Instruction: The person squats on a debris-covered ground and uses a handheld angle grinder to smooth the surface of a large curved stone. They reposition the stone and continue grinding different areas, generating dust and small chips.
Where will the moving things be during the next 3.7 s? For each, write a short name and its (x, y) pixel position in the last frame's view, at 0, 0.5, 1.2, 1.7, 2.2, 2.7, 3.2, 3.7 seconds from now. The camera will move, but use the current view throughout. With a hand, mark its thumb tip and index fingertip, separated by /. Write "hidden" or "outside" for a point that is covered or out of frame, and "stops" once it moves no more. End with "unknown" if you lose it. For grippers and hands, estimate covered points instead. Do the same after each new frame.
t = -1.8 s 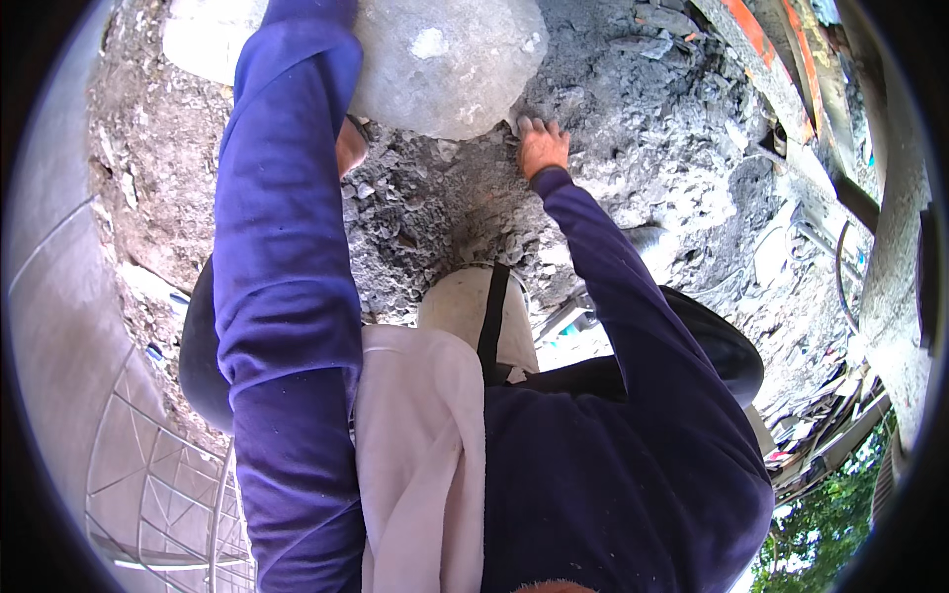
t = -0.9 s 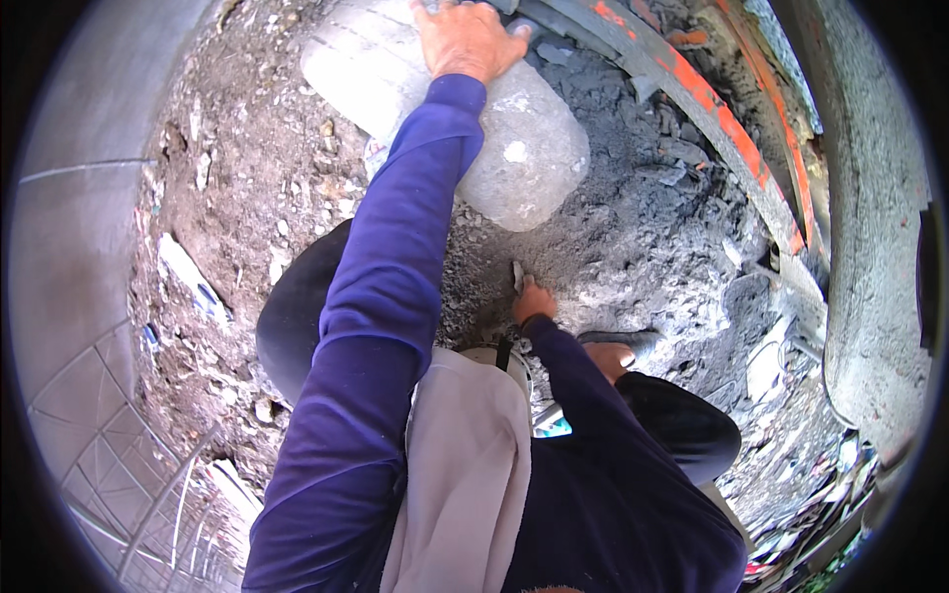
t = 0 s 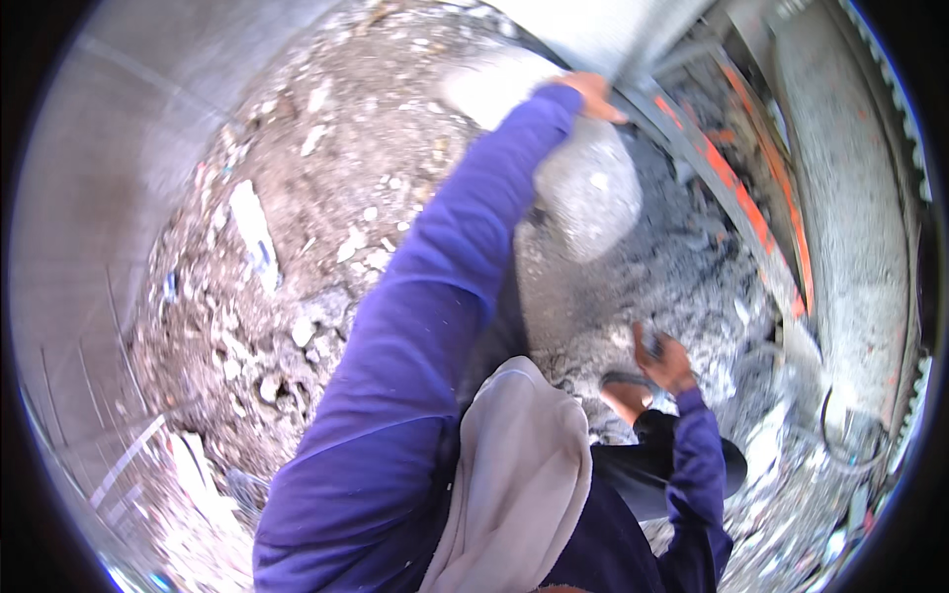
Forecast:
orange-stained concrete fragment: (641, 341) (690, 332) hidden hidden hidden hidden hidden hidden
left hand: (623, 122)/(596, 97) (661, 250)/(656, 233) (512, 161)/(514, 155) (440, 382)/(432, 347) (447, 349)/(437, 321) (419, 258)/(411, 237) (412, 272)/(397, 258) (511, 271)/(514, 268)
right hand: (641, 347)/(651, 348) (694, 336)/(704, 321) (615, 354)/(624, 341) (622, 370)/(631, 357) (621, 368)/(628, 356) (627, 382)/(636, 365) (623, 374)/(631, 355) (631, 376)/(634, 362)

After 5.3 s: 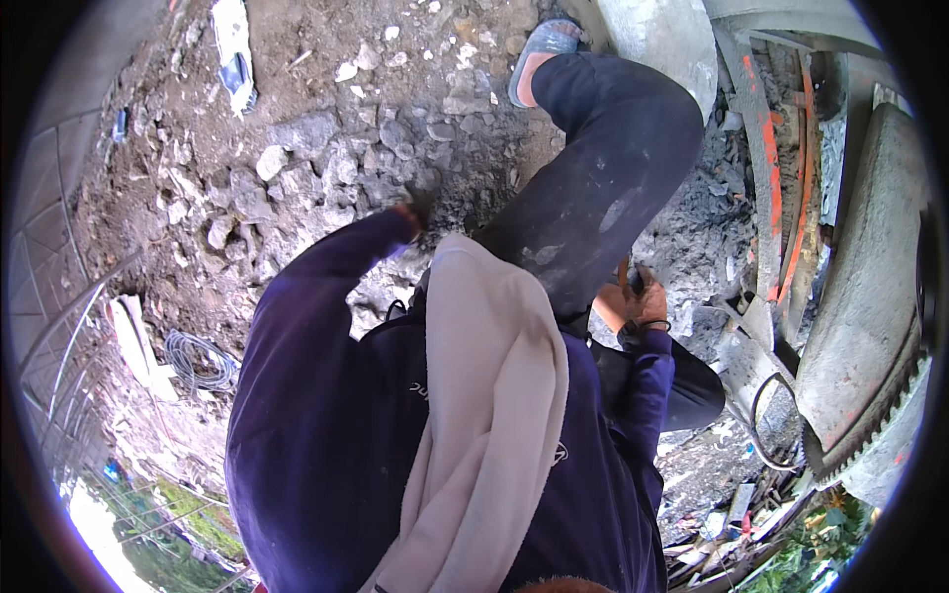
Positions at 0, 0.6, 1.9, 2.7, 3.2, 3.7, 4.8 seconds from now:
orange-stained concrete fragment: (623, 277) (620, 270) (645, 256) (678, 287) stops
pale gray concrete chunk: hidden hidden (349, 57) (699, 132) (667, 250) (698, 288) (698, 288)
left hand: (407, 235)/(402, 233) (480, 87)/(494, 78) (358, 58)/(351, 52) (726, 150)/(720, 153) (709, 261)/(702, 235) (758, 200)/(748, 165) outside
right hand: (622, 290)/(632, 270) (620, 289)/(631, 266) (657, 275)/(662, 276) (754, 308)/(758, 309) (707, 273)/(699, 267) (719, 316)/(706, 322) (722, 342)/(722, 341)

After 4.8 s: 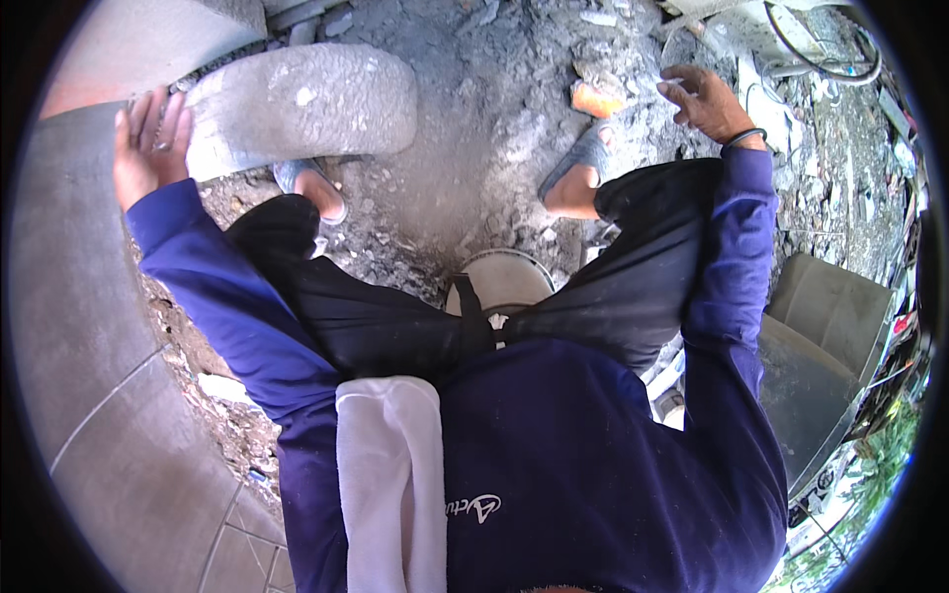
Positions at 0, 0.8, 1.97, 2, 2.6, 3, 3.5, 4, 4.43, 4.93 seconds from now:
left hand: (128, 102)/(156, 90) (135, 119)/(161, 104) outside/(256, 12) outside/(256, 11) outside/(255, 11) outside/(257, 8) (220, 20)/(231, 33) (255, 20)/(251, 37) (258, 28)/(254, 41) (245, 39)/(242, 52)
right hand: (658, 91)/(665, 84) (636, 73)/(642, 63) (605, 59)/(601, 50) (603, 59)/(600, 50) (565, 73)/(596, 74) (561, 106)/(550, 61) (712, 56)/(713, 48) (703, 155)/(707, 106) (718, 125)/(729, 103) (702, 173)/(713, 154)

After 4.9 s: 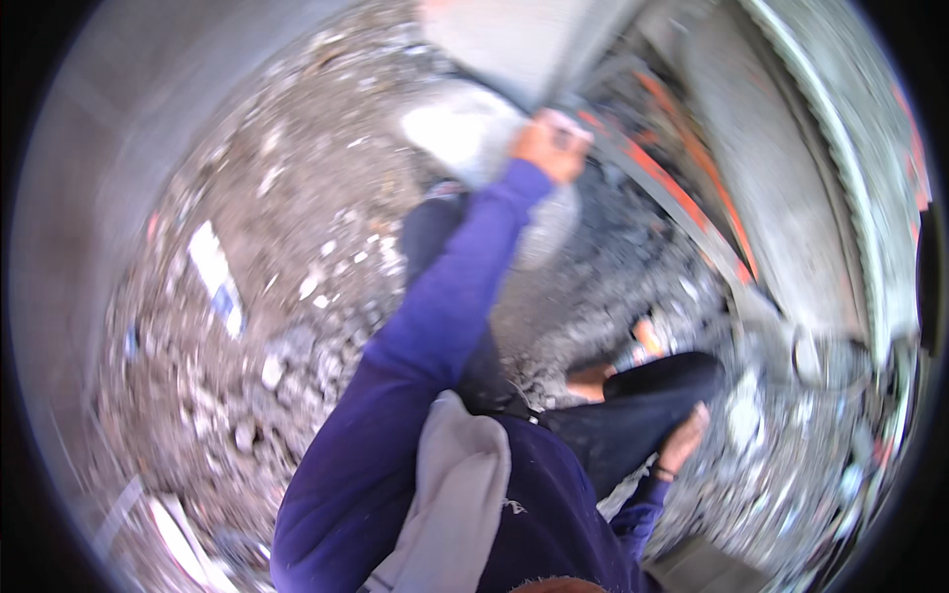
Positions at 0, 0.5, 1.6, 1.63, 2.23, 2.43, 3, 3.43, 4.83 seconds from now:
light gray towel: (452, 489) (438, 458) (553, 453) (555, 456) (486, 483) (488, 476) (441, 511) (485, 541) (485, 541)
left hand: (584, 136)/(570, 135) (544, 124)/(533, 120) (561, 152)/(548, 148) (562, 152)/(550, 149) (588, 157)/(572, 148) (589, 156)/(571, 145) (575, 154)/(561, 147) (535, 124)/(517, 116) (457, 194)/(432, 180)
right hand: (693, 410)/(704, 404) (466, 470)/(451, 427) (766, 543)/(773, 494) (769, 553)/(777, 507) (764, 543)/(757, 527) (785, 512)/(787, 494) (716, 559)/(701, 529) (663, 414)/(684, 397) (597, 472)/(601, 480)

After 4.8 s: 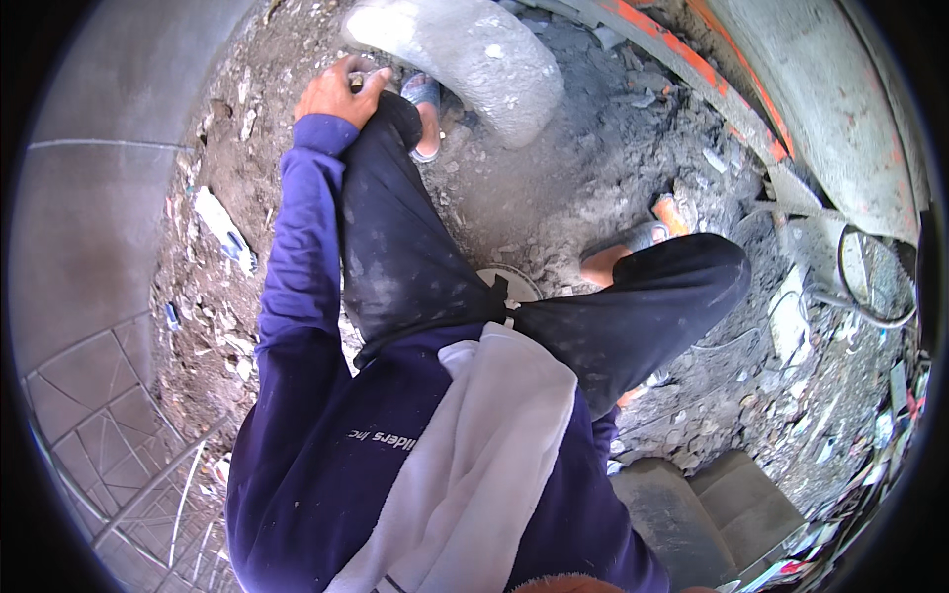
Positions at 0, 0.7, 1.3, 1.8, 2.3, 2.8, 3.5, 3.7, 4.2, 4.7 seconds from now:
teal and gray rotary hammer: hidden (739, 341) (723, 151) (679, 119) (609, 132) outside outside outside outside (334, 41)
left hand: (387, 73)/(365, 69) (399, 60)/(383, 58) (319, 73)/(305, 64) (298, 60)/(297, 64) (499, 211)/(490, 152) (422, 28)/outside (218, 54)/(187, 69) (222, 55)/(187, 67) (235, 37)/(209, 47) (249, 47)/(219, 56)
right hand: (626, 375)/(632, 383) (787, 336)/(784, 342) (715, 115)/(727, 111) (666, 86)/(676, 76) (575, 129)/(580, 107) outside outside outside outside (290, 15)/(301, 18)

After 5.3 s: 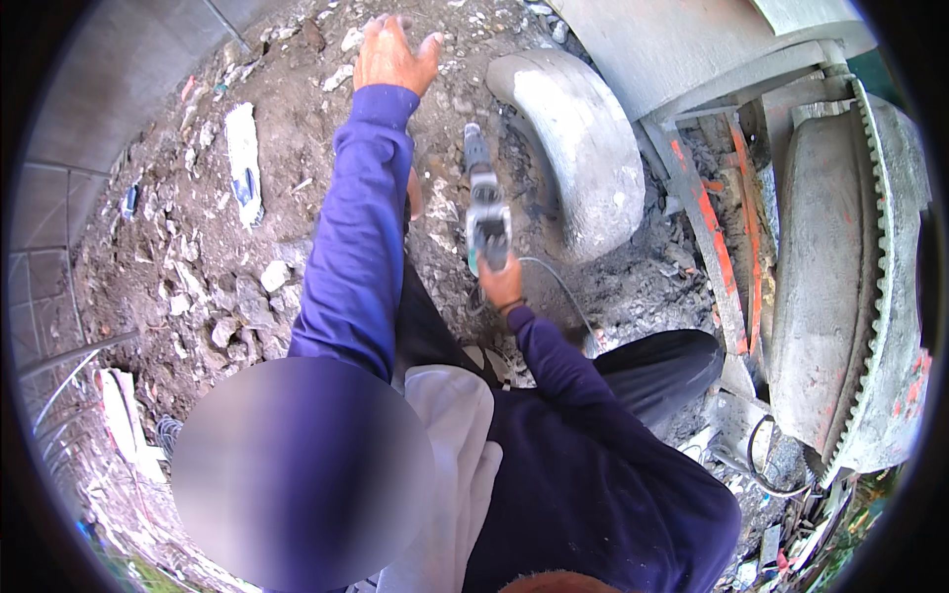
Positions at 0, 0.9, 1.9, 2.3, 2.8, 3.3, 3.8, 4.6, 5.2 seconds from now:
teal and gray rotary hammer: (486, 219) (573, 272) (529, 292) (536, 258) (530, 280) (550, 287) (500, 220) (534, 251) (520, 244)
left hand: (437, 37)/(403, 20) (456, 37)/(426, 14) (499, 44)/(466, 22) (480, 69)/(455, 53) (580, 266)/(571, 251) (623, 235)/(604, 241) (505, 171)/(511, 179) (548, 313)/(555, 280) (563, 273)/(558, 251)
right hand: (478, 255)/(489, 242) (596, 272)/(603, 269) (530, 340)/(536, 320) (532, 273)/(539, 274) (519, 292)/(529, 288) (567, 278)/(574, 269) (492, 212)/(506, 208) (547, 295)/(552, 288) (530, 292)/(540, 286)

